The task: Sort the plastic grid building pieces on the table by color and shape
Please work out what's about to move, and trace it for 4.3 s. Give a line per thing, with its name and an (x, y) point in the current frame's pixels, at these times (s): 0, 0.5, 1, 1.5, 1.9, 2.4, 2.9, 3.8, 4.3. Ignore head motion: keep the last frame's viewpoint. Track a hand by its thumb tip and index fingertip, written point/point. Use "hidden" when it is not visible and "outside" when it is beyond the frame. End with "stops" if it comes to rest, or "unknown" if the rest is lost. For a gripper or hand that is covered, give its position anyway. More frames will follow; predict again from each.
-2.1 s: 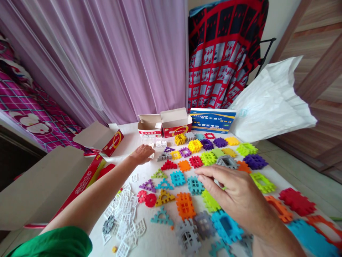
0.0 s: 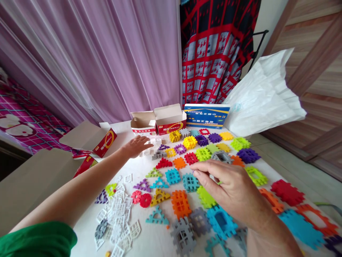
left hand: (140, 149)/(152, 146) (143, 152)/(152, 151) (144, 152)/(150, 152) (146, 151)/(151, 153) (129, 150)/(136, 143) (130, 156)/(132, 153) (140, 153)/(134, 152) (141, 151)/(138, 148) (140, 151)/(139, 151)

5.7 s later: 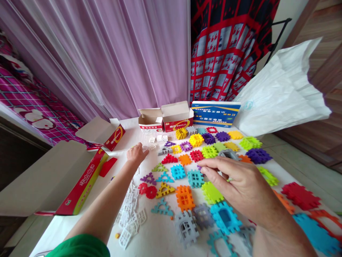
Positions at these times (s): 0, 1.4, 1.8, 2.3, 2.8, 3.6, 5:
black gear piece: (112, 215) (112, 215) (112, 215) (112, 215) (112, 215) (112, 215) (115, 205)
white square grid piece: (136, 171) (136, 171) (136, 171) (136, 172) (144, 170) (147, 149) hidden
pile of white grid pieces: (130, 206) (130, 206) (130, 206) (130, 206) (130, 206) (130, 206) (130, 193)
left hand: (147, 150)/(141, 148) (113, 175)/(115, 167) (99, 185)/(104, 179) (103, 184)/(107, 179) (105, 183)/(109, 178) (104, 183)/(108, 177) (99, 184)/(102, 178)
right hand: (206, 168)/(196, 166) (196, 175)/(188, 173) (161, 181)/(158, 184) (139, 173)/(130, 175) (143, 166)/(148, 165) (144, 153)/(147, 148) (115, 252)/(109, 235)

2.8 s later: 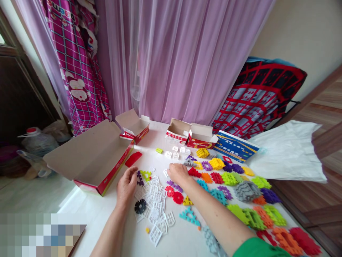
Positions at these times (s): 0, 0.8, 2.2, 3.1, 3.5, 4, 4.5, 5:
black gear piece: (141, 206) (141, 206) (141, 197) (143, 173) stops
white square grid piece: (167, 173) (172, 154) hidden hidden hidden hidden hidden hidden
white square grid piece: (156, 235) (156, 235) hidden (169, 214) (173, 214) (170, 166) (173, 167) (180, 153)
pile of white grid pieces: (156, 203) (156, 203) (154, 191) (156, 175) stops
small orange peg: (148, 230) (148, 230) (145, 226) (144, 187) stops
right hand: (169, 169)/(171, 169) (171, 157)/(172, 153) (143, 245)/(133, 225) (170, 223)/(172, 214) (176, 220)/(175, 210) (171, 167)/(170, 167) (173, 171)/(169, 165) (178, 156)/(179, 153)

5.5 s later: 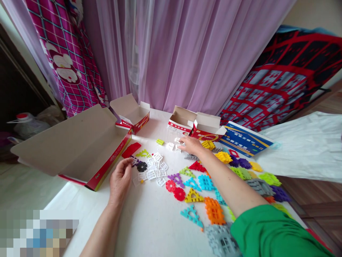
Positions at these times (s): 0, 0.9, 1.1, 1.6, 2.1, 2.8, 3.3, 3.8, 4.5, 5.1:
white square grid piece: hidden hidden hidden (163, 155) (172, 144) (170, 145) hidden hidden hidden hidden
white square grid piece: hidden hidden hidden hidden hidden hidden (158, 157) (171, 159) (175, 147) (171, 144)
right hand: (178, 147)/(179, 144) (172, 157)/(170, 159) (164, 159)/(161, 150) (159, 160)/(159, 153) (172, 147)/(173, 142) (171, 148)/(171, 144) (160, 162)/(155, 155) (175, 157)/(176, 157) (173, 153)/(174, 148) (171, 147)/(172, 141)

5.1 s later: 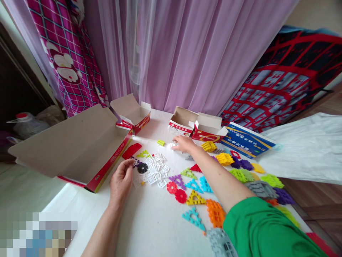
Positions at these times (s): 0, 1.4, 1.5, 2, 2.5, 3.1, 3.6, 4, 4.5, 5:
white square grid piece: hidden (174, 162) (174, 162) (181, 147) (180, 146) hidden hidden hidden hidden hidden
white square grid piece: hidden hidden hidden hidden hidden (163, 160) (185, 143) (180, 142) hidden hidden
right hand: (172, 148)/(173, 142) (177, 162)/(175, 157) (176, 167)/(173, 159) (181, 149)/(182, 146) (180, 147)/(181, 146) (163, 164)/(163, 159) (183, 143)/(185, 145) (179, 143)/(182, 145) (168, 158)/(165, 156) (165, 161)/(167, 157)

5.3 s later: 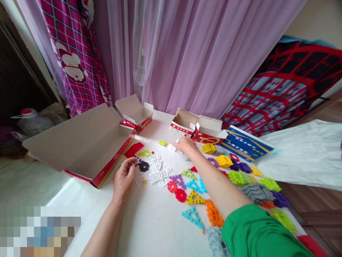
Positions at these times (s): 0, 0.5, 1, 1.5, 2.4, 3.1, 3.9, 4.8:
white square grid piece: hidden hidden hidden hidden (171, 161) (175, 149) (172, 146) hidden

